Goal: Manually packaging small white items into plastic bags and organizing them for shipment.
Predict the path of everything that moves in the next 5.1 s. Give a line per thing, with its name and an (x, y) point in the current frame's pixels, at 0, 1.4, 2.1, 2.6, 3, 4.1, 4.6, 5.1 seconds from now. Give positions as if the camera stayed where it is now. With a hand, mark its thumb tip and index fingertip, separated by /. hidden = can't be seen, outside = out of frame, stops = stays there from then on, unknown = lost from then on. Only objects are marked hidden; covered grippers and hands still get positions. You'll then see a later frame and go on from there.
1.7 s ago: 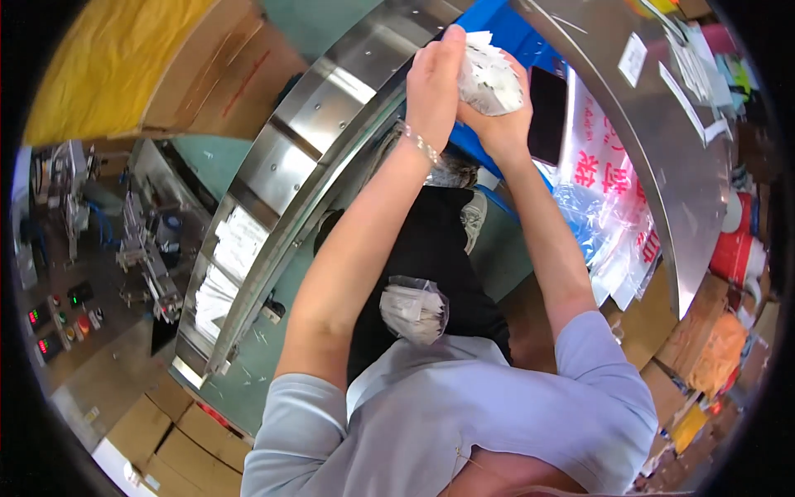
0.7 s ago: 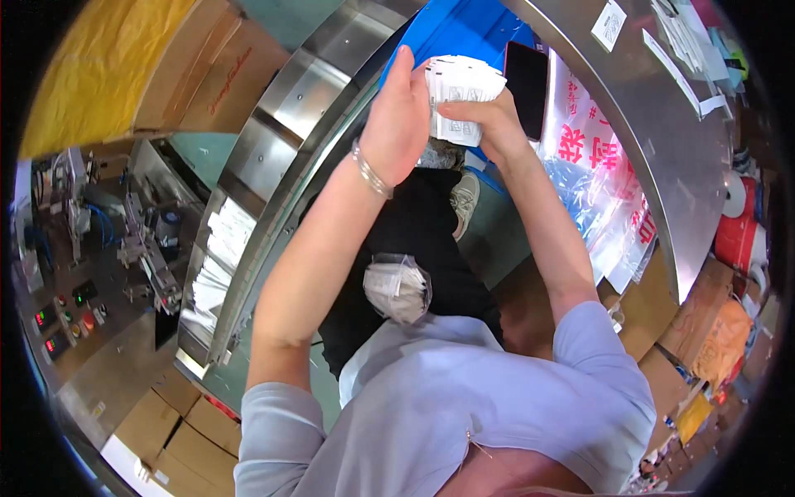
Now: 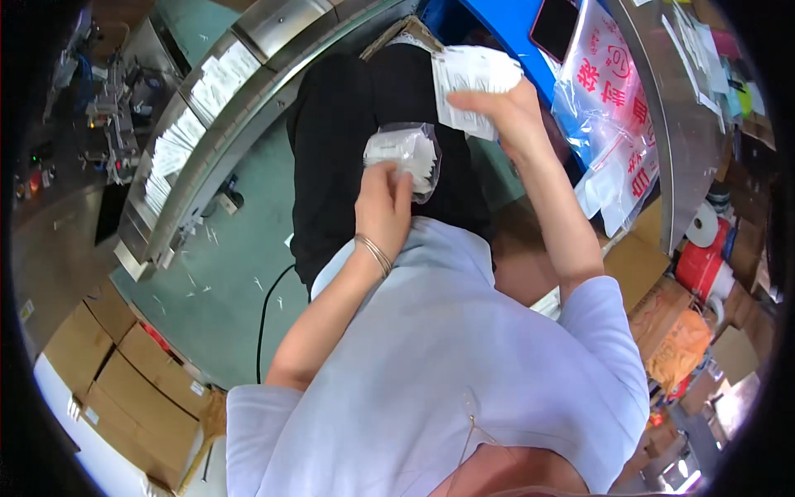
stack of white sachets: (472, 87) (405, 146) (405, 162) (412, 173) (411, 173) hidden hidden hidden
clear zip bag with white sachets: (402, 158) (393, 155) (404, 165) (410, 174) (410, 174) (409, 170) (393, 123) (381, 139)
left hand: (410, 175)/(394, 167) (379, 162)/(379, 164) (395, 169)/(390, 171) (397, 164)/(394, 170) (387, 167)/(386, 173) (431, 201)/(429, 149) (422, 153)/(408, 101) (410, 176)/(388, 116)
right hand: (456, 96)/(461, 64) (410, 176)/(394, 159) (430, 196)/(403, 180) (405, 174)/(398, 157) (406, 140)/(397, 130) (414, 161)/(412, 135) (385, 142)/(417, 90) (374, 126)/(390, 102)

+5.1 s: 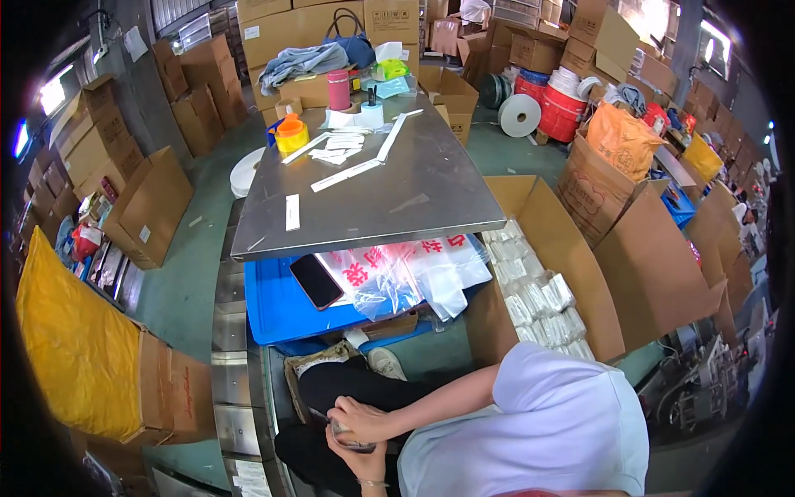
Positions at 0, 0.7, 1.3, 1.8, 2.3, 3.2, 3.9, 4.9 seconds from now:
clear zip bag with white sachets: (348, 436) (340, 427) (341, 424) (322, 431) (320, 432) (340, 433) (339, 428) (342, 424)
left hand: (379, 433)/(333, 427) (323, 435)/(319, 434) (335, 431)/(334, 431) (316, 443)/(318, 446) (295, 433)/(291, 432) (315, 423)/(311, 422) (312, 418)/(309, 416) (306, 410)/(305, 410)
right hand: (340, 434)/(330, 417) (321, 410)/(316, 406) (353, 426)/(354, 424) (328, 450)/(320, 442) (349, 445)/(350, 444) (368, 435)/(365, 432) (334, 440)/(337, 442) (384, 430)/(377, 422)

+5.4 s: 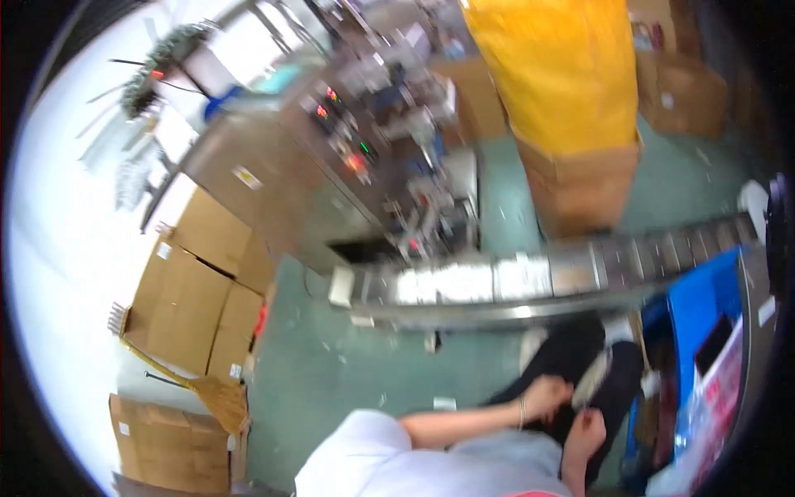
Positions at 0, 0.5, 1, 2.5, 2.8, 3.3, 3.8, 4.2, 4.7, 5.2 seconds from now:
clear zip bag with white sachets: (591, 378) (584, 369) (584, 365) (579, 378) (581, 377) (614, 386) (643, 405) (639, 404) (652, 450) hidden
left hand: (574, 384)/(566, 399) (567, 395)/(579, 398) (573, 403)/(581, 408) (570, 403)/(574, 407) (571, 406)/(574, 410) (637, 410)/(644, 418) (656, 358)/(650, 354) (653, 375)/(648, 374) (651, 382)/(655, 406) (581, 324)/(575, 317)
right hand: (582, 413)/(584, 413) (577, 394)/(580, 398) (578, 394)/(581, 399) (599, 337)/(598, 340) (619, 356)/(625, 347) (639, 394)/(640, 380) (621, 421)/(653, 398) (616, 406)/(644, 395) (626, 465)/(653, 457) unknown

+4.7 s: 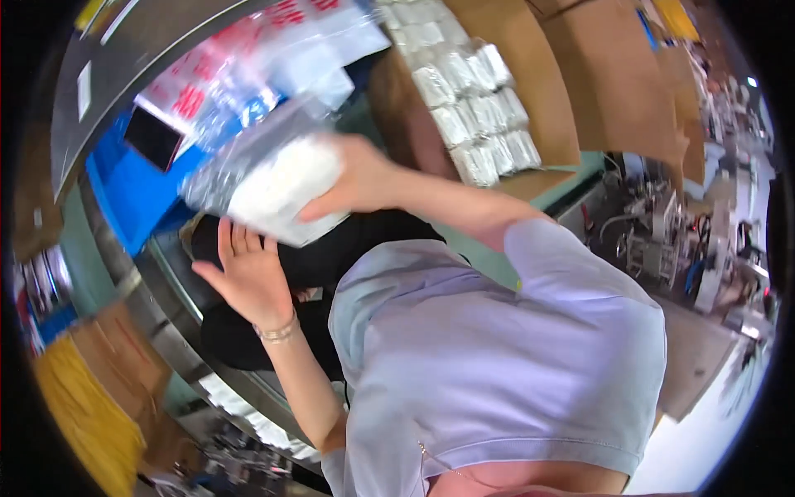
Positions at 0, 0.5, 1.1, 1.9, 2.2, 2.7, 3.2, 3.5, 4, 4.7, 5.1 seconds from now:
clear zip bag with white sachets: (276, 180) (413, 22) hidden hidden hidden hidden hidden hidden hidden hidden hidden
clear zip bag: hidden hidden hidden (263, 244) (233, 312) (225, 295) (233, 301) (233, 304) (232, 324) (269, 310) (262, 319)
stack of white sachets: (221, 393) (221, 393) (221, 393) (221, 393) (221, 393) (221, 393) (221, 393) (221, 393) (221, 393) (228, 383) (235, 382)
left hand: (202, 259)/(226, 216) (215, 329)/(216, 326) (255, 377)/(243, 382) (256, 361)/(245, 364) (244, 307)/(241, 309) (249, 272)/(257, 276) (249, 279)/(260, 281) (246, 295)/(254, 297) (245, 311)/(253, 314) (249, 299)/(250, 295) (247, 305)/(239, 297)
right hand: (305, 217)/(289, 159) (403, 23)/(425, 14) (381, 56)/(374, 55) (258, 229)/(262, 223) (244, 285)/(247, 276) (236, 283)/(241, 278) (247, 282)/(254, 280) (246, 273)/(248, 266) (259, 304)/(245, 310) (236, 396)/(206, 364) (244, 389)/(218, 366)

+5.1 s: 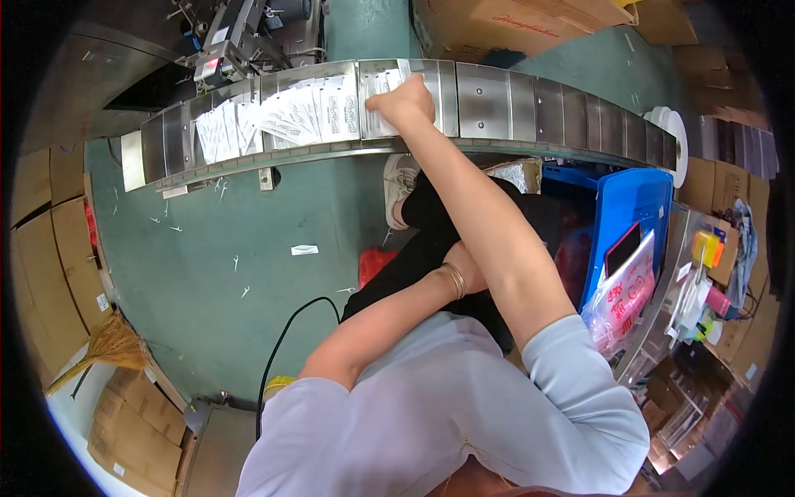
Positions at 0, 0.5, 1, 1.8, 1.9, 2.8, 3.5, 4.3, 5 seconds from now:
stack of white sachets: (386, 97) (429, 94) (585, 150) (636, 233) (639, 234) (633, 226) (635, 233) (634, 231) (624, 245)
left hand: (509, 261)/(510, 244) (412, 164)/(416, 164) (563, 88)/(568, 115) (649, 208)/(646, 199) (656, 210)/(654, 201) (645, 208)/(640, 198) (652, 221)/(650, 200) (652, 221)/(638, 204) (623, 246)/(622, 207)
right hand: (374, 105)/(416, 87) (426, 88)/(447, 70) (561, 161)/(597, 123) (610, 236)/(646, 229) (613, 232)/(646, 225) (611, 229)/(646, 227) (608, 229)/(638, 221) (614, 223)/(641, 223) (606, 246)/(616, 214)

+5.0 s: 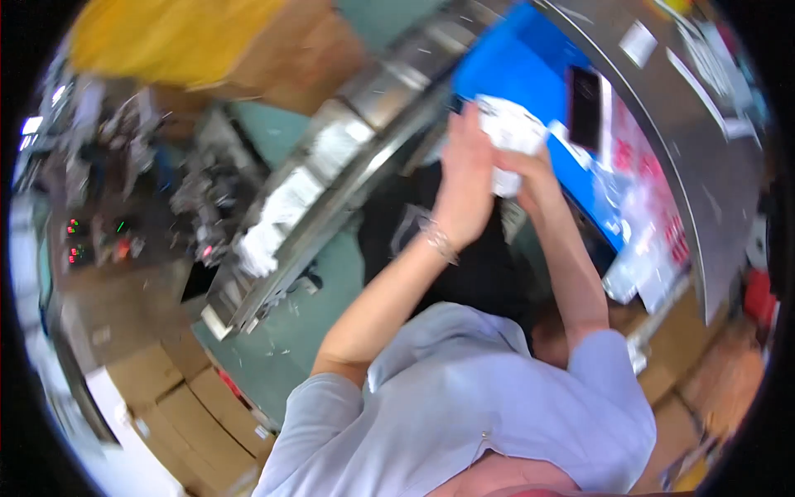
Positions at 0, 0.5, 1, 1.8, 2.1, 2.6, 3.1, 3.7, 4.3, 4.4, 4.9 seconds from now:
clear zip bag: (411, 231) (433, 243) (468, 245) (435, 235) (436, 230) (447, 240) (459, 241) (464, 242) (444, 237) (441, 235) (450, 251)
stack of white sachets: (509, 134) (491, 206) (471, 243) (444, 233) (441, 229) (456, 250) (464, 245) (472, 249) (441, 241) (435, 240) (451, 254)
left hand: (491, 141)/(474, 107) (420, 237)/(400, 224) (467, 231)/(474, 224) (448, 234)/(449, 226) (452, 239)/(452, 229) (468, 250)/(455, 209) (466, 240)/(467, 205) (463, 243)/(466, 216) (486, 264)/(478, 229) (483, 262)/(474, 223) (411, 236)/(383, 222)
right hand: (495, 156)/(497, 113) (495, 215)/(486, 173) (492, 247)/(474, 220) (480, 236)/(468, 219) (477, 235)/(467, 213) (477, 251)/(457, 217) (466, 257)/(469, 200) (485, 231)/(488, 223) (480, 245)/(482, 216) (474, 252)/(475, 218) (358, 159)/(372, 138)

